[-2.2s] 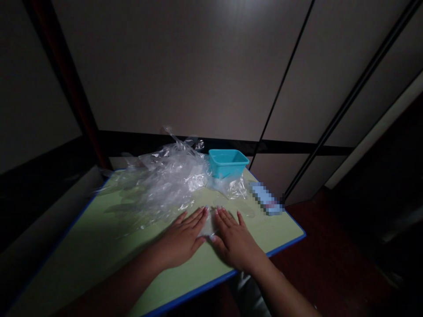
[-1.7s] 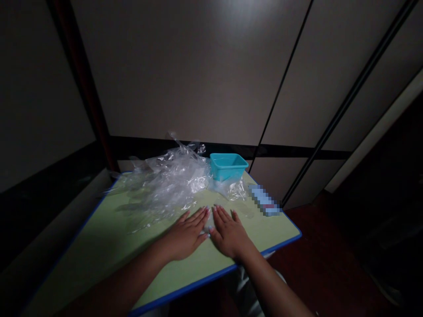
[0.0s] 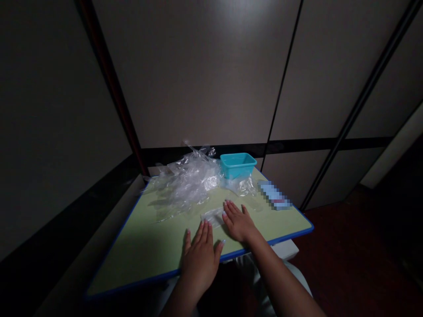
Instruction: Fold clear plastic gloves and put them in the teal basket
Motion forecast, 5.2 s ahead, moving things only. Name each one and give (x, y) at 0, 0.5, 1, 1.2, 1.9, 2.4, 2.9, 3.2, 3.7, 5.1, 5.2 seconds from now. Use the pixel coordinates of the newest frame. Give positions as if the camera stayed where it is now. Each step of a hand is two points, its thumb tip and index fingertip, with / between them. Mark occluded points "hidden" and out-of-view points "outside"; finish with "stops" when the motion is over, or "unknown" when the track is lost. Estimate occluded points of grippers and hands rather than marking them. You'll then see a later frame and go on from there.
left hand: (222, 243)/(213, 226) (214, 232)/(213, 211) (221, 232)/(222, 219) (224, 232)/(224, 216) (224, 232)/(226, 216) (216, 236)/(218, 220) (202, 235)/(209, 220) (202, 240)/(211, 227) (199, 233)/(207, 219) (210, 226)/(209, 211) (209, 226)/(209, 211)

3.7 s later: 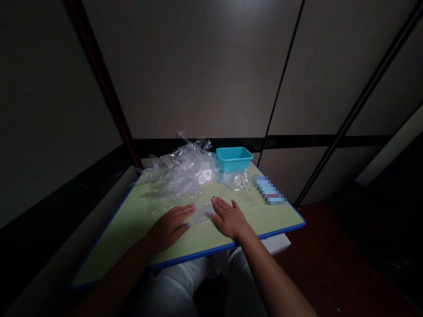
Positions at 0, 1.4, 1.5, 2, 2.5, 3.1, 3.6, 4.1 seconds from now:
left hand: (190, 226)/(199, 213) (202, 219)/(202, 205) (201, 219)/(202, 205) (198, 220)/(201, 203) (203, 220)/(201, 203) (196, 222)/(200, 203) unknown
right hand: (212, 214)/(212, 201) (210, 217)/(211, 199) (206, 219)/(207, 201) (199, 217)/(203, 202) (215, 214)/(220, 200) (196, 213)/(199, 201) (211, 209)/(215, 198) (214, 211)/(218, 197)

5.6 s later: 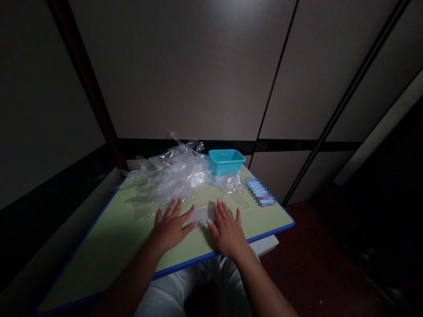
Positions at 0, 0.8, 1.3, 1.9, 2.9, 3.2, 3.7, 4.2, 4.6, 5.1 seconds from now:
right hand: (208, 222)/(214, 205) (204, 215)/(207, 201) (212, 213)/(216, 200) (203, 235)/(200, 216) (214, 225)/(219, 207) (192, 225)/(193, 209) unknown

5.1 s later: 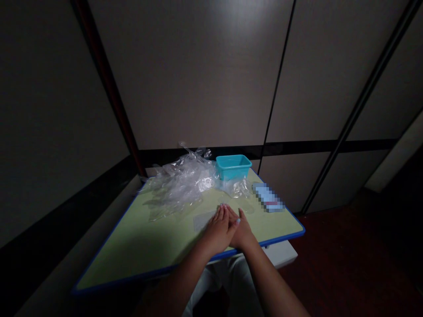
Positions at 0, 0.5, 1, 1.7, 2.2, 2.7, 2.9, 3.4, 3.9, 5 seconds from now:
left hand: (237, 221)/(227, 208) (225, 224)/(216, 213) (211, 231)/(201, 217) (227, 228)/(220, 214) (223, 236)/(214, 219) (211, 242)/(198, 224) (219, 233)/(212, 216) (229, 224)/(221, 212) (214, 228)/(207, 214) (196, 210)/(192, 212)
right hand: (222, 232)/(218, 209) (220, 228)/(221, 208) (214, 230)/(221, 207) (220, 231)/(220, 208) (219, 231)/(221, 207) (214, 232)/(221, 206) (217, 232)/(221, 207) (220, 229)/(220, 208) (215, 231)/(220, 207) (215, 220)/(217, 198)

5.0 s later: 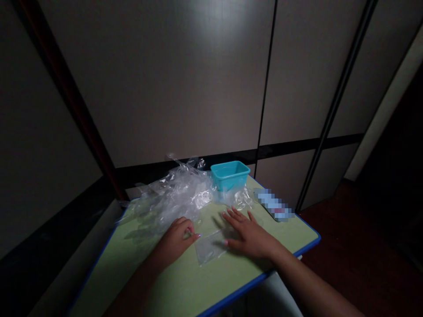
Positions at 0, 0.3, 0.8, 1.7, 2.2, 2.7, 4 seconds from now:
folded clear plastic glove: (213, 246) (214, 246) (215, 246) (211, 243) (209, 238) (206, 237) (221, 239)
left hand: (197, 235)/(193, 237) (199, 245)/(194, 240) (202, 253)/(194, 245) (197, 233)/(196, 238) (199, 232)/(198, 236) (196, 224)/(196, 228) (218, 264)/(229, 255)
right hand: (224, 244)/(221, 215) (208, 221)/(207, 218) (210, 220)/(210, 216) (205, 231)/(202, 229) (206, 234)/(207, 233) (205, 234)/(207, 232) (233, 211)/(222, 205)

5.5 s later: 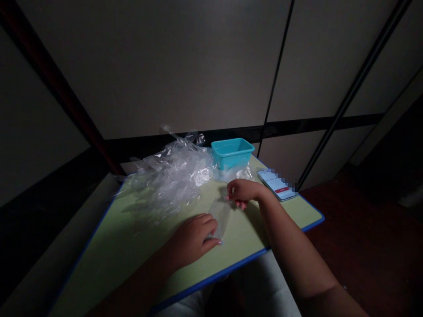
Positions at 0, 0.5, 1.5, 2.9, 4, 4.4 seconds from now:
left hand: (218, 242)/(212, 238) (220, 242)/(211, 240) (220, 242)/(221, 233) (220, 243)/(213, 240) (211, 223)/(205, 230) (215, 235)/(203, 225)
right hand: (225, 203)/(230, 201) (222, 208)/(225, 206) (231, 206)/(225, 206) (225, 223)/(222, 229) (217, 193)/(220, 198) (209, 213)/(208, 182)

